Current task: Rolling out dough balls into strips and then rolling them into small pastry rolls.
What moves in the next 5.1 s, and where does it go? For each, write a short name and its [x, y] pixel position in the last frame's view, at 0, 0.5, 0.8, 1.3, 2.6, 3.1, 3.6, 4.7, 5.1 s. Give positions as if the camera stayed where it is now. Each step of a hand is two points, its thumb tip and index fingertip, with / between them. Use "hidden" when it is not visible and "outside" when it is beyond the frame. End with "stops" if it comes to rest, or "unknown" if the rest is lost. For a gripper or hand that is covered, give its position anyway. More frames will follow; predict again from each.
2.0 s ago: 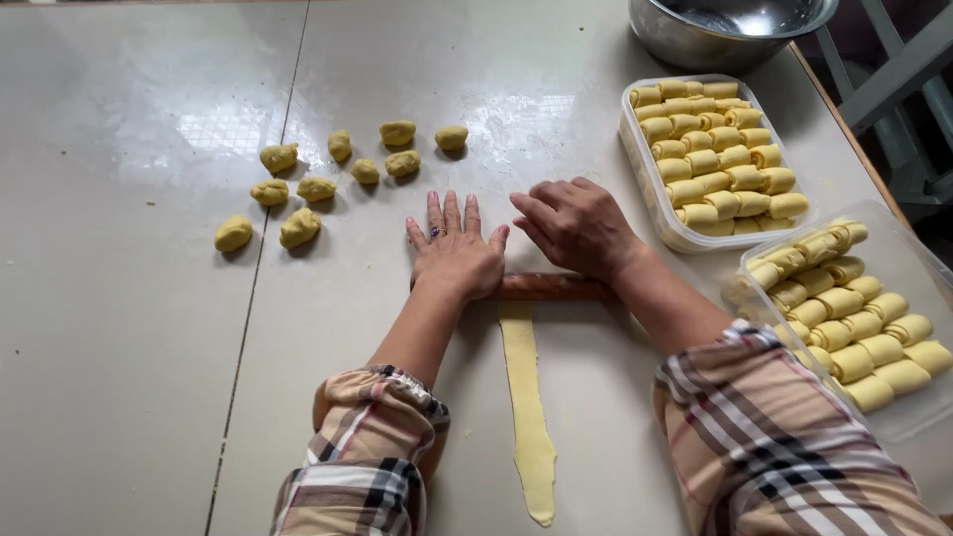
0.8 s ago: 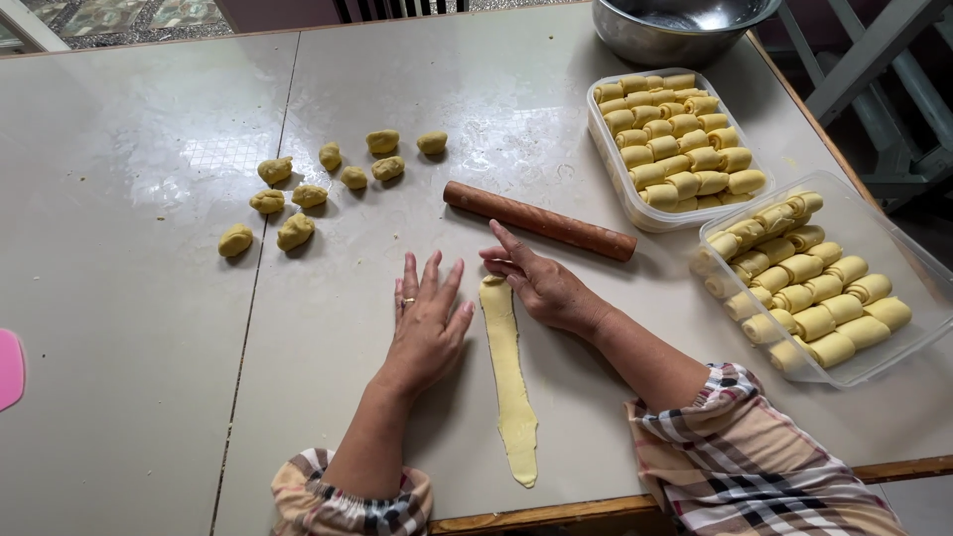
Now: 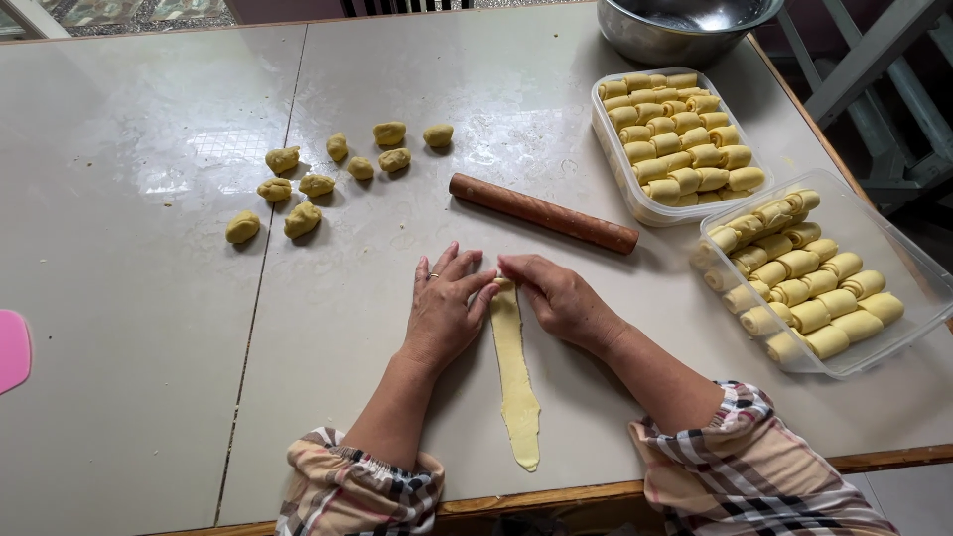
yellow dough piece: [514, 372] [514, 376] [515, 379] [514, 383] [518, 401] [517, 405] [525, 436] [742, 264] hidden
left hand: [501, 289]/[496, 277] [499, 298]/[497, 290] [497, 303]/[495, 294] [498, 317]/[495, 307] [518, 393]/[506, 365] [536, 450]/[511, 375] [525, 474]/[511, 431] [491, 467]/[449, 400] [421, 343]/[423, 311]
right hand: [521, 282]/[496, 258] [507, 291]/[509, 290] [506, 300]/[512, 298] [512, 318]/[509, 298] [519, 387]/[513, 366] [525, 421]/[524, 401] [528, 472]/[528, 440] [742, 275]/[742, 255] [752, 243]/[764, 205]

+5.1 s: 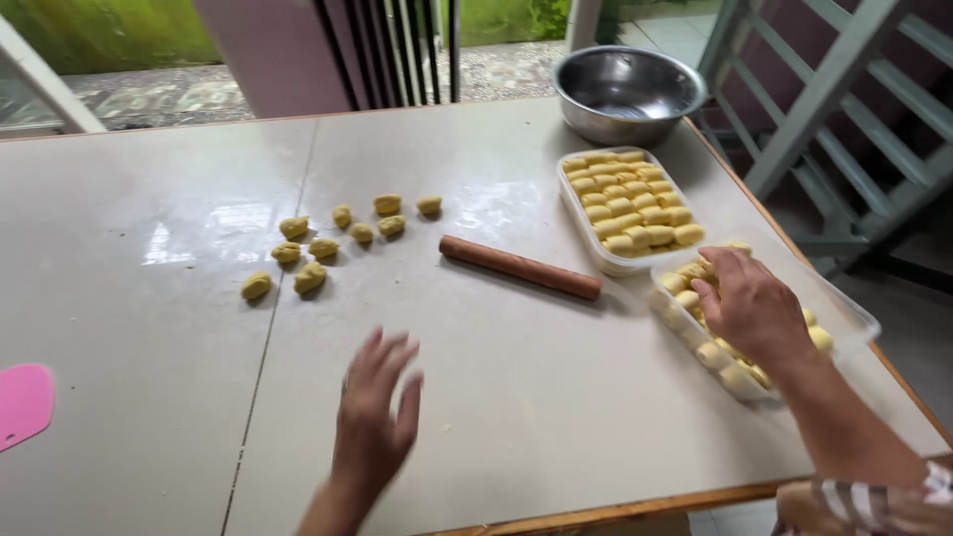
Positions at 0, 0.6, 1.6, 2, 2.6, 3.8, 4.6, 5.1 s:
wooden rolling pin: [520, 266] [530, 275] [506, 385] [510, 367] [504, 345] [486, 379] [504, 437] [509, 468]
yellow dough piece: [392, 225] [389, 224] [478, 385] stops
left hand: [414, 378]/[415, 349] [403, 236]/[403, 229] [495, 364]/[478, 326] [485, 322]/[455, 288] [483, 341]/[462, 302] [466, 325]/[446, 309] [468, 370]/[442, 344] [437, 446]/[394, 372]
right hand: [699, 288]/[705, 255] [532, 293]/[528, 261] [515, 394]/[500, 359] [507, 350]/[494, 314] [491, 367]/[494, 310] [488, 338]/[494, 320] [479, 401]/[478, 362] [501, 489]/[487, 442]

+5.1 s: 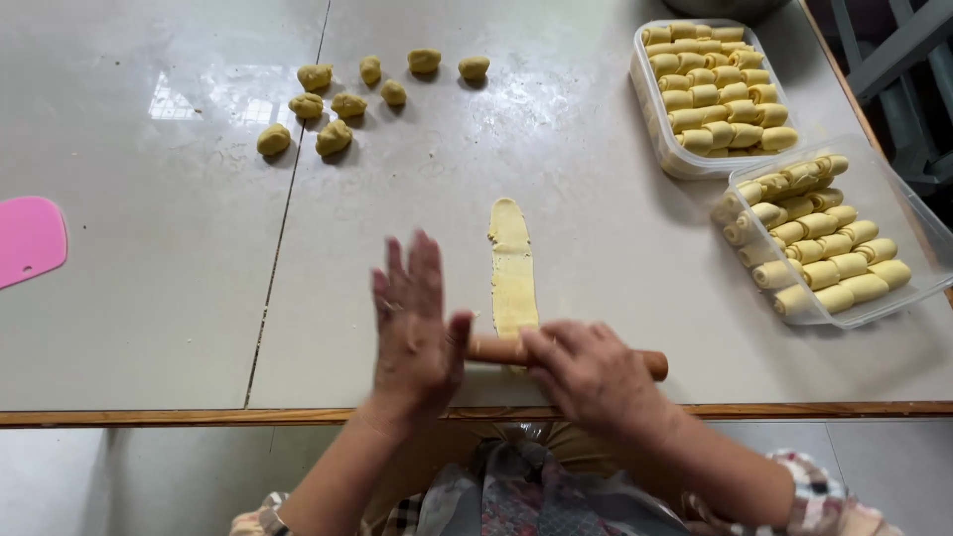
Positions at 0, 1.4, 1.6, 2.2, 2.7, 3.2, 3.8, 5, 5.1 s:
wooden rolling pin: [543, 354] [526, 205] [529, 214] [534, 221] [534, 213] [540, 198] [559, 165] [503, 190] [504, 182]
left hand: [476, 323]/[433, 242] [508, 124]/[477, 98] [510, 157]/[479, 122] [508, 193]/[485, 160] [523, 191]/[498, 175] [497, 152]/[466, 113] [525, 218]/[493, 177] [485, 135]/[453, 119] [482, 129]/[447, 112]
right hand: [529, 373]/[519, 327] [510, 135]/[513, 109] [525, 140]/[526, 119] [539, 239]/[540, 203] [538, 213]/[545, 198] [545, 191]/[552, 195] [590, 152]/[586, 184] [507, 143]/[512, 116] [511, 127]/[520, 111]

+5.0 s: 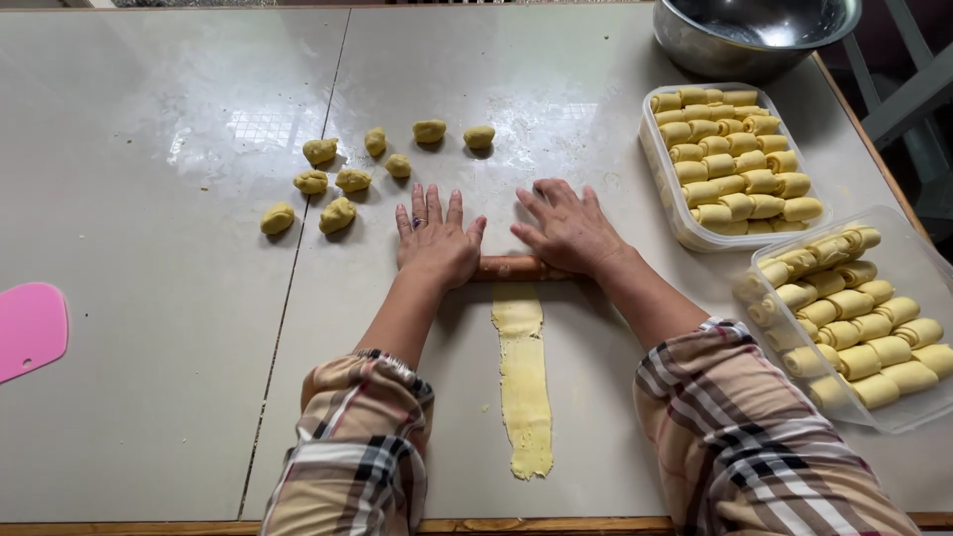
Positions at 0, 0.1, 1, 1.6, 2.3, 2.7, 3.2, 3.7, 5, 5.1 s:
wooden rolling pin: [509, 268] [510, 264] [517, 324] [519, 348] [523, 422] [513, 426] [520, 488] [622, 285] stops
left hand: [489, 216]/[456, 196] [485, 210]/[450, 189] [500, 286]/[475, 259] [490, 304]/[459, 256] [500, 405]/[468, 344] [500, 362]/[468, 317] [514, 491]/[469, 418] [447, 363]/[422, 312] [503, 289]/[506, 277] [503, 290]/[503, 277]
right hand: [512, 222]/[517, 192] [515, 213]/[524, 194] [522, 304]/[521, 279] [530, 333]/[538, 324] [519, 449]/[520, 381] [516, 393]/[517, 346] [535, 512]/[529, 458] [635, 306]/[647, 275] [535, 279]/[509, 260] [536, 279]/[513, 262]

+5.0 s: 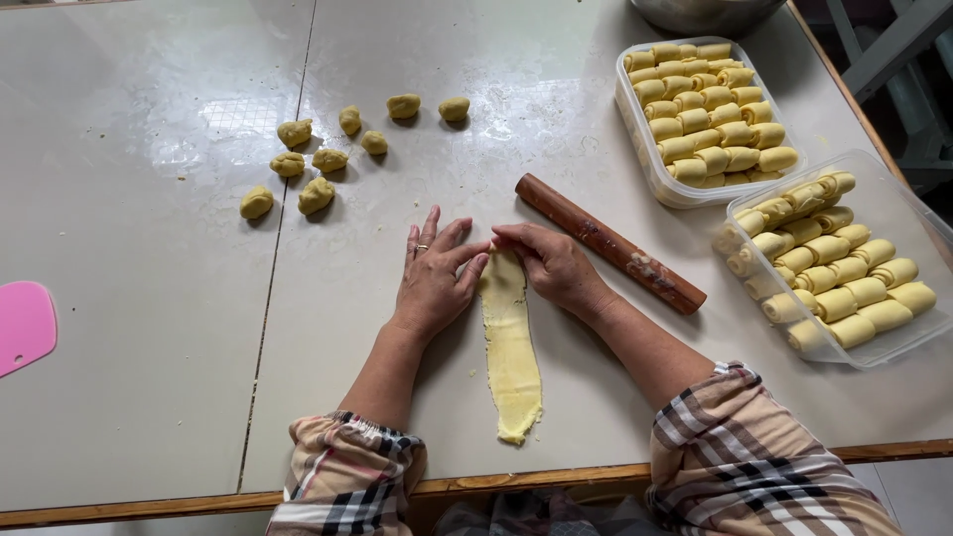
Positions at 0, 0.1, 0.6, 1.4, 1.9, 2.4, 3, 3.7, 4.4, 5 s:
yellow dough piece: [509, 342] [510, 344] [511, 349] [513, 363] [512, 370] [513, 376] stops
left hand: [487, 258]/[490, 248] [487, 259]/[487, 247] [493, 270]/[480, 243] [478, 285]/[485, 277] [478, 295]/[471, 283] [497, 330]/[491, 320] [503, 345]/[501, 320] [450, 317]/[437, 286] [498, 344]/[488, 306] [499, 357]/[497, 339]
right hand: [517, 246]/[490, 228] [518, 246]/[495, 230] [521, 258]/[496, 245] [544, 286]/[507, 280] [517, 278]/[496, 254] [514, 332]/[491, 314] [527, 319]/[512, 295] [508, 328]/[483, 307] [510, 348]/[501, 322] [525, 364]/[520, 341]

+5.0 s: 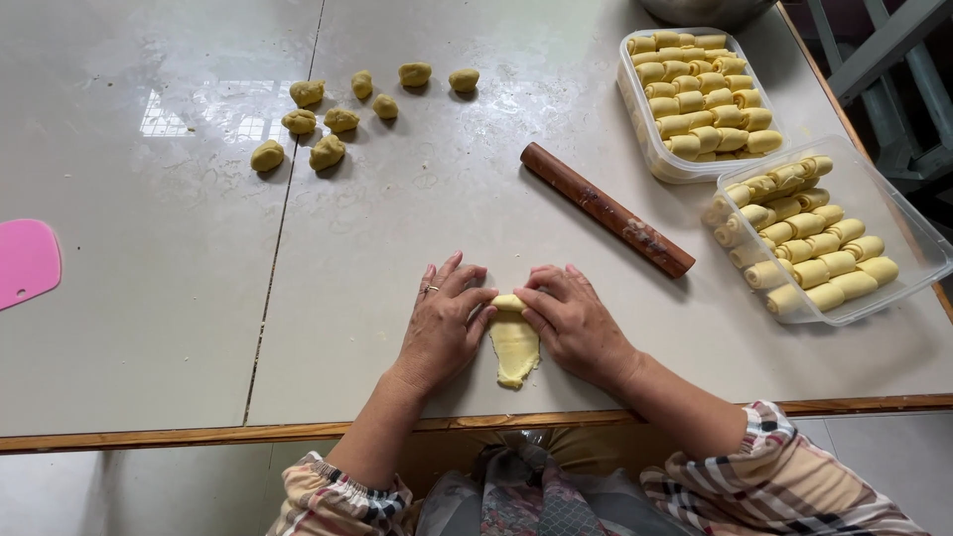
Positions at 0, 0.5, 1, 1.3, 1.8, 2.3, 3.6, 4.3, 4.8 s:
yellow dough piece: [512, 333] [515, 338] [518, 344] [519, 348] [518, 347] [519, 352] [500, 330] hidden hidden
left hand: [497, 310]/[496, 294] [502, 325]/[497, 307] [507, 335]/[495, 276] [503, 345]/[508, 292] [519, 349]/[486, 278] [521, 361]/[486, 278] [478, 361]/[461, 320] [436, 334]/[415, 294] [440, 331]/[415, 289]
right hand: [522, 316]/[518, 296] [525, 327]/[520, 306] [541, 334]/[529, 291] [539, 340]/[520, 313] [537, 348]/[523, 317] [539, 355]/[523, 322] [515, 364]/[501, 341] [461, 342]/[447, 297] [501, 323]/[478, 299]

